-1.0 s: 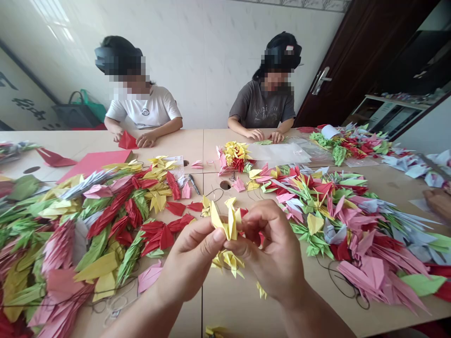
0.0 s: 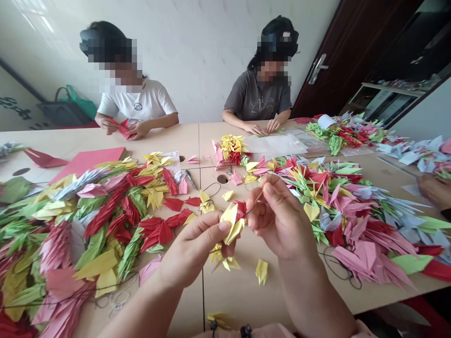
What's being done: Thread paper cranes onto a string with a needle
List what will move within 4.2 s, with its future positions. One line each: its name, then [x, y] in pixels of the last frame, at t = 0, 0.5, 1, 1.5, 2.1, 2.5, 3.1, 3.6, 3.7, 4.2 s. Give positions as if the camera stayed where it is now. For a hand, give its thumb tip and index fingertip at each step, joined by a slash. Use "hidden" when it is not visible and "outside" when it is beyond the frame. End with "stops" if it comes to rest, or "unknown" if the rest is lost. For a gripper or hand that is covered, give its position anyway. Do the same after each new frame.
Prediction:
yellow paper crane: [232, 223] [255, 229] [263, 242] hidden hidden hidden hidden hidden hidden hidden
yellow paper crane: [261, 271] [261, 271] [261, 271] [261, 271] [273, 269] [231, 232] [219, 217] [226, 226] stops
string of yellow paper cranes: [224, 258] [236, 259] [216, 245] [216, 245] [214, 246] [231, 258] [215, 246] stops
long needle: [255, 201] [322, 202] hidden hidden [293, 244] hidden hidden hidden hidden hidden
left hand: [231, 221]/[235, 241] [255, 239]/[252, 249] [259, 240]/[266, 244] [257, 245]/[267, 234] [259, 260]/[273, 265] [209, 223]/[214, 225] [211, 227]/[203, 208] [220, 240]/[224, 218] [220, 238]/[225, 218] [213, 231]/[223, 230]
right hand: [263, 184]/[261, 188] [332, 212]/[331, 208] [343, 235]/[342, 235] [350, 236]/[347, 236] [301, 232]/[301, 231] [251, 240]/[246, 233] [241, 220]/[237, 217] [234, 226]/[231, 221] [235, 225]/[230, 222] [240, 226]/[238, 233]

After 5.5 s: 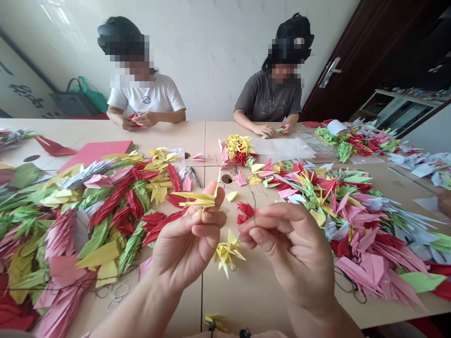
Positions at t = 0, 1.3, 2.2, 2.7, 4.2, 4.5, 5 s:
yellow paper crane: [197, 200] [190, 218] [190, 224] [191, 226] [234, 248] [231, 230] [235, 223]
string of yellow paper cranes: [228, 253] [230, 256] [230, 257] [232, 257] hidden [234, 266] [234, 266]
long needle: [218, 183] [216, 192] [216, 200] [218, 201] hidden hidden hidden
left hand: [205, 216]/[207, 187] [193, 233]/[202, 201] [197, 248]/[211, 195] [199, 243]/[211, 190] [241, 255]/[249, 232] [233, 239]/[238, 228] [235, 231]/[238, 220]
right hand: [251, 231]/[255, 218] [249, 240]/[243, 240] [254, 242]/[247, 246] [254, 243]/[248, 247] [248, 249]/[248, 257] [238, 237]/[239, 236] [243, 232]/[253, 235]

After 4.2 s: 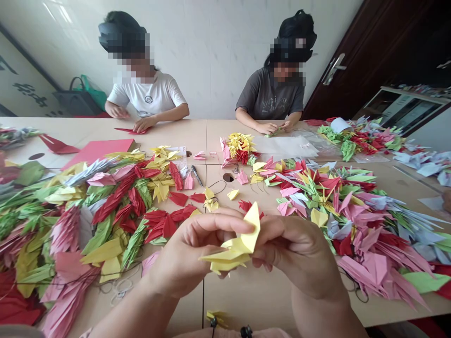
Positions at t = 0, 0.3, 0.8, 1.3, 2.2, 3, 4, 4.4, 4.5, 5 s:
yellow paper crane: [236, 246] [233, 228] [236, 221] [236, 226] [243, 236] hidden hidden hidden hidden hidden
string of yellow paper cranes: hidden [235, 264] [235, 264] [235, 264] [235, 264] [238, 263] [236, 276] [245, 287] [248, 284] [234, 265]
long needle: hidden hidden hidden hidden [262, 203] hidden hidden hidden hidden [240, 237]
left hand: [243, 252]/[251, 230] [235, 237]/[240, 225] [237, 229]/[240, 218] [236, 229]/[242, 224] [249, 232]/[247, 236] [252, 237]/[253, 232] [248, 232]/[244, 229] [266, 248]/[258, 242] [269, 246]/[263, 242] [230, 226]/[247, 226]
right hand: [250, 247]/[250, 255] [240, 235]/[241, 234] [244, 230]/[255, 233] [238, 239]/[256, 234] [257, 214]/[257, 223] [277, 254]/[278, 242] [269, 254]/[266, 252] [268, 260]/[257, 249] [264, 269]/[250, 258] [246, 249]/[251, 262]

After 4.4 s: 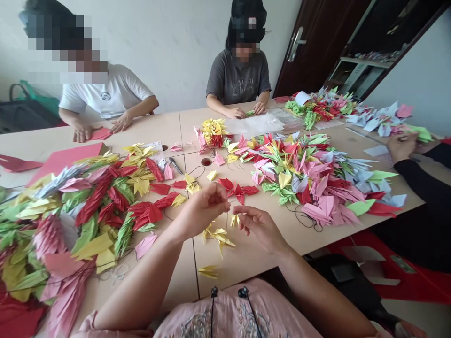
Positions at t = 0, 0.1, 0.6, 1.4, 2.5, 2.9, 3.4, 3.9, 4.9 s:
string of yellow paper cranes: [218, 237] [218, 231] [197, 216] [193, 205] [185, 193] [185, 188] [196, 190] [191, 180] [192, 190]
long needle: hidden hidden [204, 197] hidden [186, 184] [189, 180] hidden hidden [174, 229]
left hand: [231, 204]/[225, 202] [232, 202]/[227, 200] [195, 192]/[206, 187] [197, 188]/[206, 182] [181, 184]/[185, 180] [184, 182]/[188, 181] [196, 189]/[202, 198] [194, 190]/[197, 211] [191, 192]/[193, 218]
right hand: [237, 215]/[231, 212] [230, 220]/[223, 218] [207, 203]/[216, 214] [197, 193]/[206, 200] [199, 189]/[200, 191] [201, 185]/[199, 180] [198, 185]/[200, 188] [202, 181]/[200, 182] [197, 185]/[190, 188]

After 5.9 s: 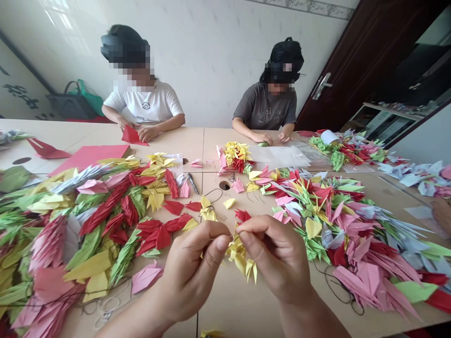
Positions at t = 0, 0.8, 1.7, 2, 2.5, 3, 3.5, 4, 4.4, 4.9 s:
yellow paper crane: hidden hidden [237, 259] [246, 264] [235, 269] [236, 270] hidden hidden hidden hidden
string of yellow paper cranes: [237, 252] [241, 253] [224, 252] [229, 253] [226, 259] [225, 258] [233, 251] [216, 287] [234, 266] [234, 262]
long needle: hidden hidden hidden hidden hidden hidden hidden hidden [269, 227] [313, 259]
left hand: [225, 240]/[230, 250] [235, 243]/[232, 262] [209, 237]/[220, 246] [217, 242]/[223, 256] [226, 244]/[227, 258] [227, 238]/[233, 243] [225, 242]/[224, 254] [238, 248]/[233, 260] [240, 244]/[240, 259] [262, 271]/[257, 279]
right hand: [242, 234]/[239, 240] [234, 234]/[241, 246] [237, 242]/[233, 242] [236, 258]/[226, 245] [234, 259]/[238, 265] [227, 249]/[233, 257] [232, 242]/[226, 230] [237, 250]/[232, 244] [250, 242]/[247, 246] [307, 269]/[303, 272]

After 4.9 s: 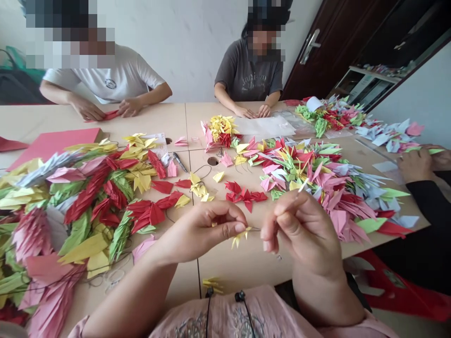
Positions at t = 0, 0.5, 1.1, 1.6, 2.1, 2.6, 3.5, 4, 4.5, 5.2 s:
yellow paper crane: hidden [259, 249] [248, 242] [257, 228] [255, 227] [255, 227] [255, 227] [255, 227] [266, 229] [233, 225]
yellow paper crane: [238, 238] [232, 213] [228, 196] [194, 221] hidden hidden hidden hidden hidden [191, 195]
string of yellow paper cranes: hidden hidden hidden [215, 214] [216, 213] [219, 215] [233, 218] [239, 219] [239, 219] [208, 226]
long needle: [288, 204] [325, 224] hidden hidden hidden hidden hidden hidden hidden hidden
left hand: [245, 222]/[242, 231] [247, 232]/[255, 227] [225, 193]/[229, 191] [200, 223]/[198, 216] [195, 223]/[196, 214] [202, 226]/[205, 215] [213, 230]/[220, 217] [244, 246]/[252, 227] [258, 226]/[258, 219] [201, 199]/[204, 173]
right hand: [282, 211]/[279, 215] [316, 239]/[312, 243] [299, 225]/[295, 229] [302, 206]/[303, 208] [290, 204]/[291, 206] [289, 204]/[289, 207] [290, 203]/[288, 206] [292, 203]/[289, 206] [292, 205]/[288, 208] [255, 201]/[257, 211]

